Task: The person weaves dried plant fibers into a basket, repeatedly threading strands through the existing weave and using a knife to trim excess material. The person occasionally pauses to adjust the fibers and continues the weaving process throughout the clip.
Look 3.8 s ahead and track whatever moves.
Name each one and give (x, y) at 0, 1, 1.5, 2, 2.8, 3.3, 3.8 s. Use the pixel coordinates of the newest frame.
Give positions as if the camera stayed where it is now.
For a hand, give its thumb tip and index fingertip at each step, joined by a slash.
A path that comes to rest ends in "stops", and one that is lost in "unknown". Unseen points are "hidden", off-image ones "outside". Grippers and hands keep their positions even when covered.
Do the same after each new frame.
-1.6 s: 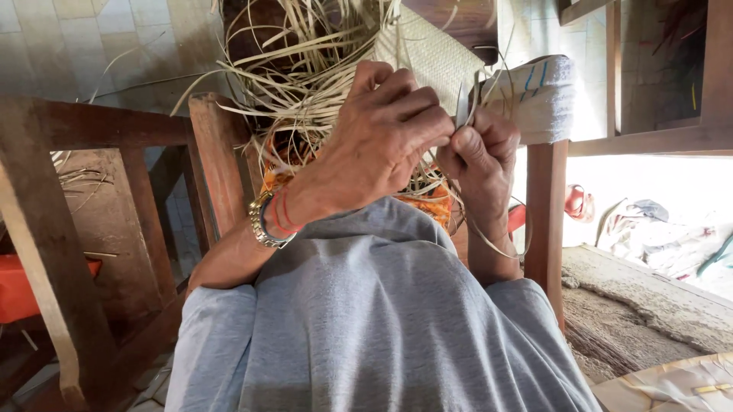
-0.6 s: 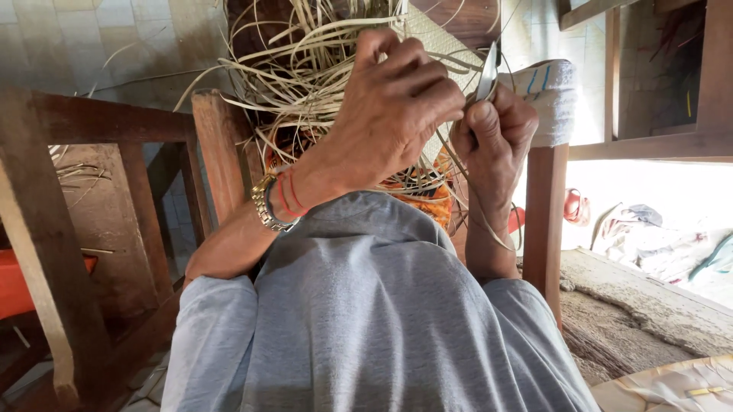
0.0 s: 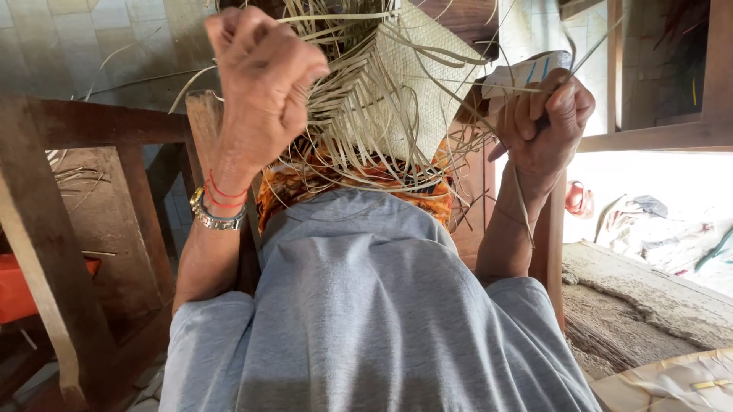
knife with purple handle: (547, 97) (501, 65) (494, 41) (504, 27) outside stops
partly woven fiber basket: (395, 92) (395, 92) (406, 94) (392, 93) (412, 79) stops
single dried fiber strand: (441, 80) (451, 74) (456, 76) (449, 75) hidden hidden hidden
left hand: (323, 59)/(312, 73) (374, 2)/(356, 5) outside (368, 19)/(365, 31) (381, 56)/(370, 76) (383, 53)/(379, 71) (390, 63)/(375, 74)
right hand: (562, 87)/(536, 113) (502, 54)/(504, 69) (486, 28)/(477, 24) (446, 3)/(452, 4) unknown

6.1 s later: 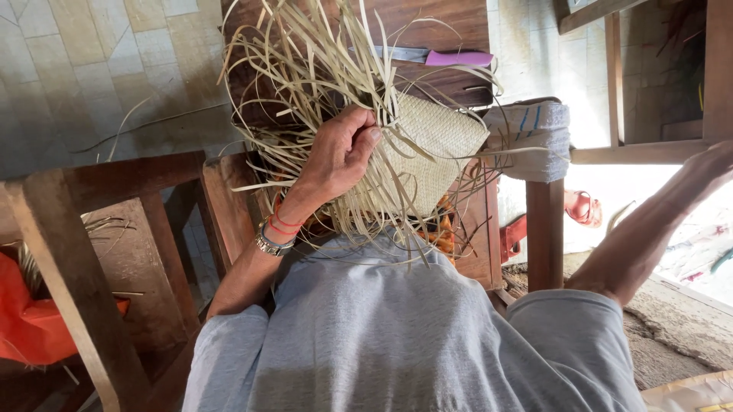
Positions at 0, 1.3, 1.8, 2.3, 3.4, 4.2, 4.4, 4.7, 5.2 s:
partly woven fiber basket: (401, 149) (398, 155) (395, 154) (403, 155) (415, 149) (406, 147) (397, 147) (388, 151) (381, 164)
left hand: (376, 127)/(375, 137) (373, 140)/(372, 151) (370, 140)/(370, 151) (375, 139)/(370, 154) (392, 137)/(380, 149) (382, 135)/(376, 142) (374, 135)/(370, 147) (366, 140)/(370, 149) (358, 143)/(367, 145)

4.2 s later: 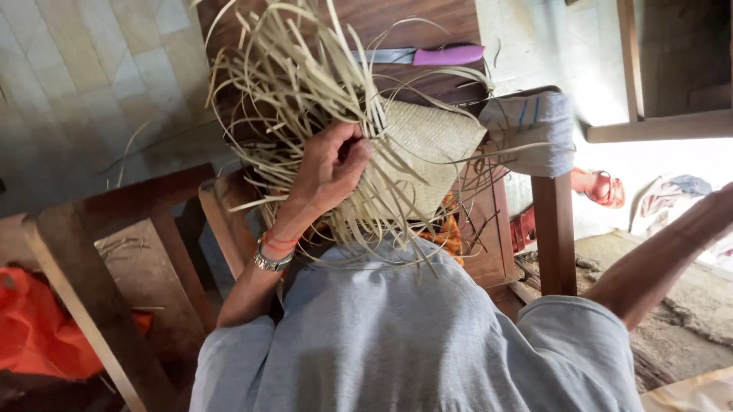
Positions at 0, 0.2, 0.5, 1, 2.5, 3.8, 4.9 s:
partly woven fiber basket: (395, 154) (386, 155) (378, 160) (370, 175) (363, 199) (377, 199) (372, 200)
left hand: (369, 144)/(365, 151) (361, 145)/(359, 156) (354, 150)/(359, 158) (345, 155)/(354, 157) (350, 173)/(358, 168) (358, 177)/(357, 186) (359, 177)/(370, 175)

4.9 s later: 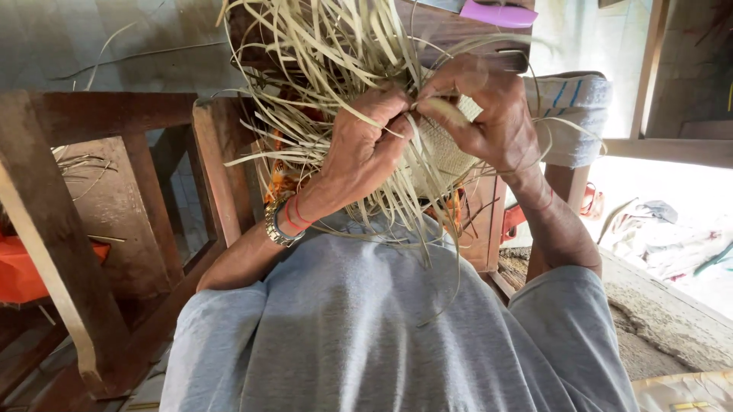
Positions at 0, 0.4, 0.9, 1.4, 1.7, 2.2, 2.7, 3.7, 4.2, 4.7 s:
partly woven fiber basket: (418, 143) (419, 122) (421, 142) (423, 135) (421, 139) (421, 133) (435, 117) (441, 116) (432, 106) (432, 103)
left hand: (409, 115)/(422, 115) (398, 107)/(405, 107) (405, 131)/(414, 123) (405, 131)/(395, 141) (410, 127)/(401, 136) (415, 121)/(420, 125) (412, 112)/(409, 120) (418, 97)/(411, 109) (421, 62)/(404, 77) outside
right hand: (418, 105)/(420, 99) (444, 167)/(444, 156) (428, 121)/(424, 113) (425, 92)/(430, 80) (426, 92)/(422, 101) (443, 107)/(433, 112) (467, 172)/(465, 175) (480, 149)/(487, 137) (452, 131)/(439, 102) (442, 135)/(437, 108)

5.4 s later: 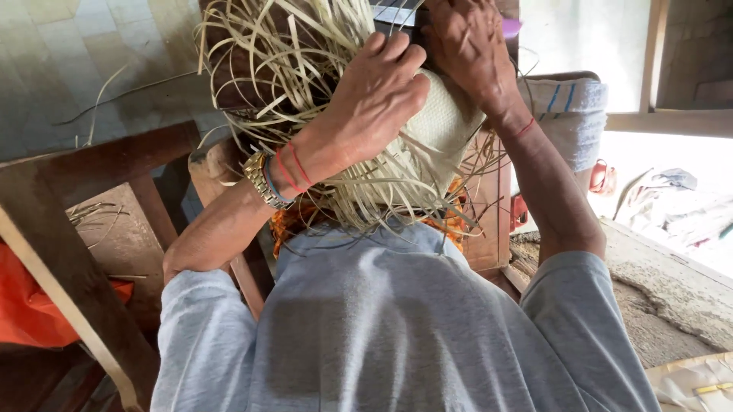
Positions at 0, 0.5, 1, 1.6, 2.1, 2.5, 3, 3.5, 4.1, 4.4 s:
knife with purple handle: (429, 19) (457, 20) (486, 126) (472, 109) (461, 88) (462, 85) (556, 126) (526, 104) (525, 96) (518, 97)
partly woven fiber basket: (412, 126) (409, 130) (407, 137) stops
single dried fiber strand: (421, 143) (412, 155) (413, 162) (435, 126) (457, 138) (469, 95) (501, 136) (501, 96) stops
left hand: (397, 95)/(397, 95) (392, 100)/(390, 106) (399, 104)/(394, 108) (406, 89)/(418, 102) (442, 91)/(434, 94) (453, 97)/(448, 105) (435, 80)/(435, 99) (489, 97)/(480, 108) (500, 94)/(508, 102) (496, 95)/(502, 100)
right hand: (427, 23)/(449, 5) (459, 26)/(460, 44) (487, 140)/(487, 144) (456, 127)/(465, 124) (443, 98)/(456, 108) (458, 98)/(459, 122) (597, 82)/(565, 84) (520, 113)/(501, 82) (512, 110)/(500, 126) (508, 111)/(488, 113)

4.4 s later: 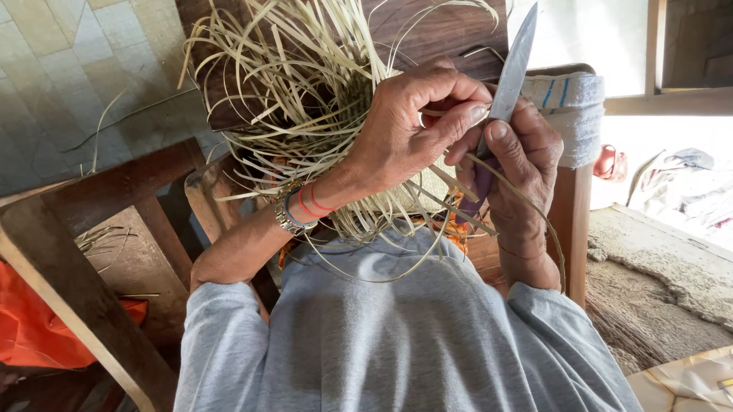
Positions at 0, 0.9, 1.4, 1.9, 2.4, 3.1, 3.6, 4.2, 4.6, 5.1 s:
right hand: (494, 122)/(476, 122) (491, 123)/(472, 111) (491, 122)/(471, 103) (490, 121)/(472, 109) (489, 123)/(472, 93) (491, 123)/(470, 94) (488, 122)/(473, 99) (491, 124)/(475, 101) (489, 122)/(470, 116) (490, 126)/(482, 96)

